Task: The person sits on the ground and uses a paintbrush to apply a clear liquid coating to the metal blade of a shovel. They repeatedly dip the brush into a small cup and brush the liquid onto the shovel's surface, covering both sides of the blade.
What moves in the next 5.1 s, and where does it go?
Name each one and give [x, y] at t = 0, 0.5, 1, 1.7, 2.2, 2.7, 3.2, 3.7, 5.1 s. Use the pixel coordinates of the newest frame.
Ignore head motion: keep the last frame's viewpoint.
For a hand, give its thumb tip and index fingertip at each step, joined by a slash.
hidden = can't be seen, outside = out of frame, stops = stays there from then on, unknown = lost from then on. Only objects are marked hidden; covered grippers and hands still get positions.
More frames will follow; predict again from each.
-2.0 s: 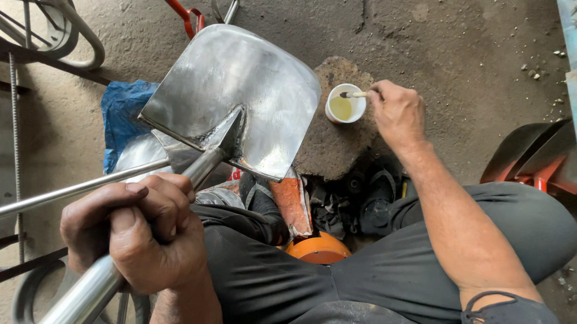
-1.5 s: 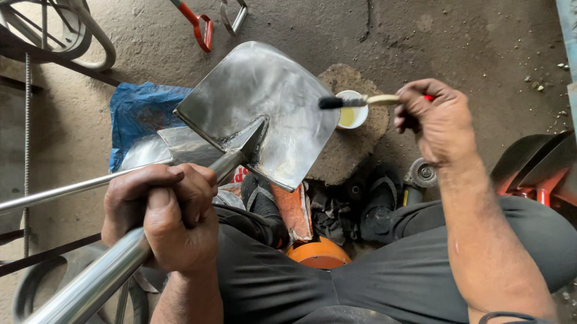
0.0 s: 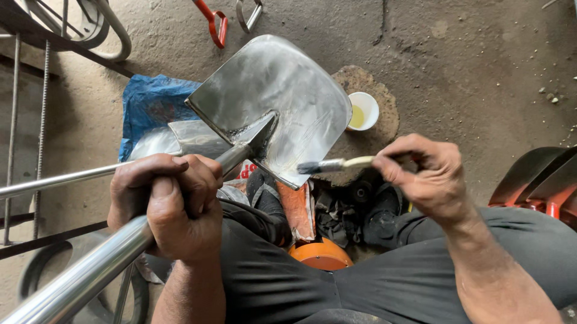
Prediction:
steel shovel with shiny blade and shaft: [243, 149] [241, 144] [239, 150] [263, 180] [248, 180] [250, 175] [260, 180] [266, 171] [294, 163]
paintbrush with cream and red handle: [356, 162] [376, 139] [381, 124] [399, 81] [411, 122] [412, 118] [414, 79] [403, 102] [370, 109]
left hand: [163, 182]/[172, 165] [166, 187]/[169, 169] [155, 191]/[158, 174] [123, 230]/[147, 207] [105, 203]/[126, 190] [109, 206]/[133, 197] [125, 198]/[142, 187] [135, 191]/[154, 175] [237, 199]/[247, 191]
right hand: [382, 157]/[385, 154] [397, 144]/[401, 143] [406, 121]/[409, 118] [419, 82]/[422, 76] [439, 116]/[434, 109] [434, 114]/[428, 104] [442, 83]/[440, 77] [416, 111]/[414, 106] [382, 119]/[378, 114]

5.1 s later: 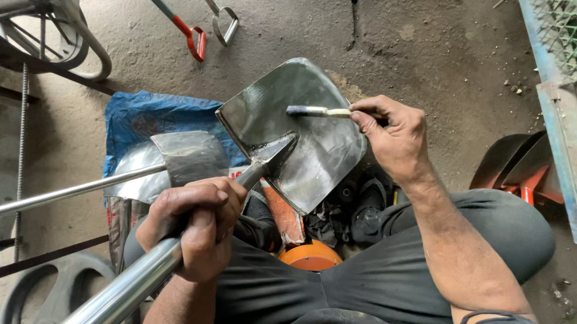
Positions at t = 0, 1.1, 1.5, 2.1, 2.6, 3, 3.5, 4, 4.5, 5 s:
steel shovel with shiny blade and shaft: [258, 167] [271, 177] [273, 176] [257, 170] [245, 166] [244, 161] [226, 159] [222, 158] [235, 165] [236, 161]
paintbrush with cream and red handle: [335, 112] [329, 90] [295, 112] [347, 113] [339, 120] [325, 151] [334, 160] [347, 149] [376, 111] [372, 132]
left hand: [203, 206]/[212, 197] [216, 207]/[227, 196] [231, 210]/[242, 199] [194, 208]/[203, 195] [159, 207]/[170, 196] [170, 202]/[183, 188] [163, 201]/[170, 185] [159, 205]/[163, 187] [145, 208]/[148, 191] [133, 207]/[139, 189]
right hand: [348, 122]/[343, 117] [342, 96]/[343, 92] [317, 119]/[315, 112] [365, 111]/[360, 108] [361, 119]/[356, 116] [350, 143]/[345, 139] [357, 154]/[352, 147] [371, 148]/[366, 140] [395, 109]/[393, 105] [398, 134]/[392, 126]

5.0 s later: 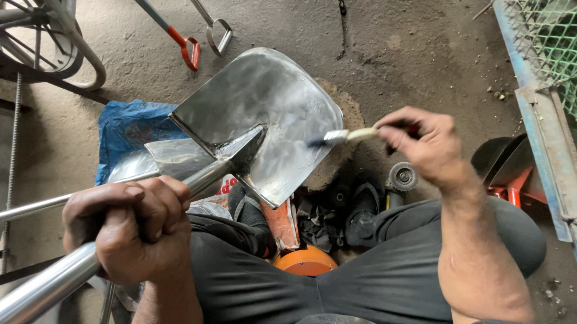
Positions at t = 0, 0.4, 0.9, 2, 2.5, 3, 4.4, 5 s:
steel shovel with shiny blade and shaft: [224, 164] [214, 166] [226, 175] [246, 188] [225, 182] stops
paintbrush with cream and red handle: [359, 134] [378, 118] [386, 99] [382, 95] [392, 131] [397, 108] [397, 78] [385, 77]
left hand: [120, 211]/[127, 193] [102, 226]/[110, 206] [95, 248]/[115, 221] [121, 251]/[139, 233] [78, 240]/[97, 222] [76, 233]/[89, 216] [88, 221]/[99, 207] [91, 223]/[100, 208]
right hand: [383, 135]/[377, 127] [409, 113]/[403, 108] [411, 95]/[408, 91] [411, 91]/[407, 86] [421, 113]/[412, 112] [424, 99]/[416, 95] [424, 77]/[420, 72] [412, 74]/[411, 67]

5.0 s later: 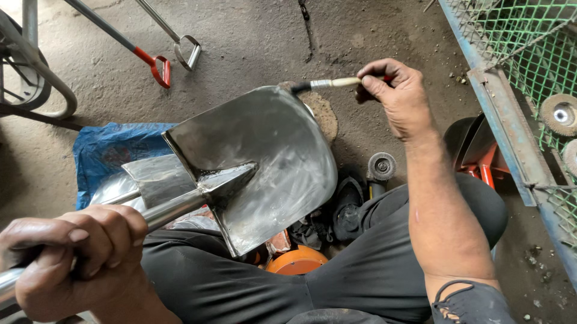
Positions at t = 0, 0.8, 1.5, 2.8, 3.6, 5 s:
steel shovel with shiny blade and shaft: [202, 194] [201, 183] [205, 183] [204, 180] [195, 179] [201, 190]
paintbrush with cream and red handle: [342, 82] [312, 114] [291, 128] [299, 146] [309, 161] [344, 119]
left hand: [64, 248]/[72, 233] [77, 239]/[93, 223] [167, 227]/[175, 220] [126, 217]/[138, 203] [113, 227]/[122, 216] [80, 252]/[91, 230]
right hand: [365, 77]/[363, 70] [322, 120]/[324, 121] [299, 128]/[299, 127] [312, 137]/[312, 135] [325, 150]/[324, 147] [361, 109]/[361, 108]

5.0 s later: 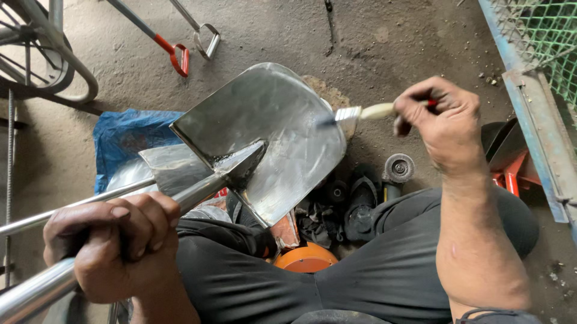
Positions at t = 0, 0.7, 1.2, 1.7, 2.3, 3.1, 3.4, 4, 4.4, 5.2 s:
steel shovel with shiny blade and shaft: [222, 178] [225, 173] [229, 177] [237, 181] [234, 191] [183, 200] [166, 191] [155, 179] [162, 182] [136, 138]
paintbrush with cream and red handle: [374, 112] [337, 124] [341, 93] [338, 91] [365, 73] [375, 73] [368, 75] [374, 65] [383, 53] [377, 57]
left hand: [101, 233]/[113, 211] [130, 237]/[135, 219] [139, 236]/[144, 223] [157, 233]/[159, 226] [157, 237]/[168, 227] [112, 152]/[127, 143] [106, 146]/[110, 149] [101, 145]/[103, 152] [114, 143]/[110, 145] [23, 64]/[41, 70]
right hand: [394, 103]/[394, 101] [363, 115]/[361, 112] [363, 98]/[360, 93] [362, 91]/[359, 84] [382, 73]/[384, 67] [397, 76]/[399, 72] [391, 80]/[394, 80] [403, 72]/[404, 74] [414, 72]/[412, 70] [405, 64]/[405, 67]

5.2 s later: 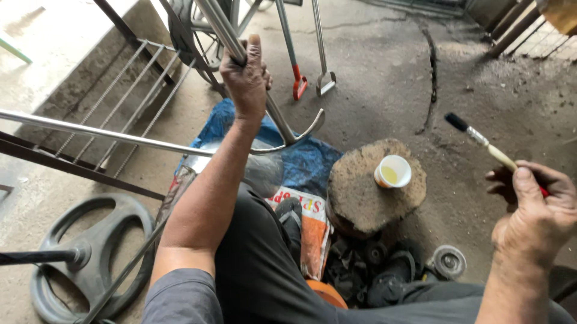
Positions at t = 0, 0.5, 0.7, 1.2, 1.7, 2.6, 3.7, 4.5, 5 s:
steel shovel with shiny blade and shaft: [277, 117] [234, 67] [230, 64] [227, 73] [225, 86] [214, 80] [216, 67] [220, 67] [203, 58]
paintbrush with cream and red handle: [496, 153] [477, 132] [469, 128] [455, 125] [438, 139] [428, 134] [406, 142] [410, 144] [427, 138]
left hand: [256, 41]/[257, 49] outside outside [221, 8]/[215, 9] [225, 33]/[223, 27] [217, 30]/[214, 22] outside [218, 18]/[200, 2] [199, 125]/[185, 122]
right hand: [520, 171]/[520, 172] [502, 150]/[496, 151] [495, 146]/[488, 145] [481, 137]/[474, 139] [457, 138]/[459, 139] [442, 127]/[442, 125] [423, 136]/[424, 136] [431, 144]/[432, 143] [450, 135]/[444, 138]

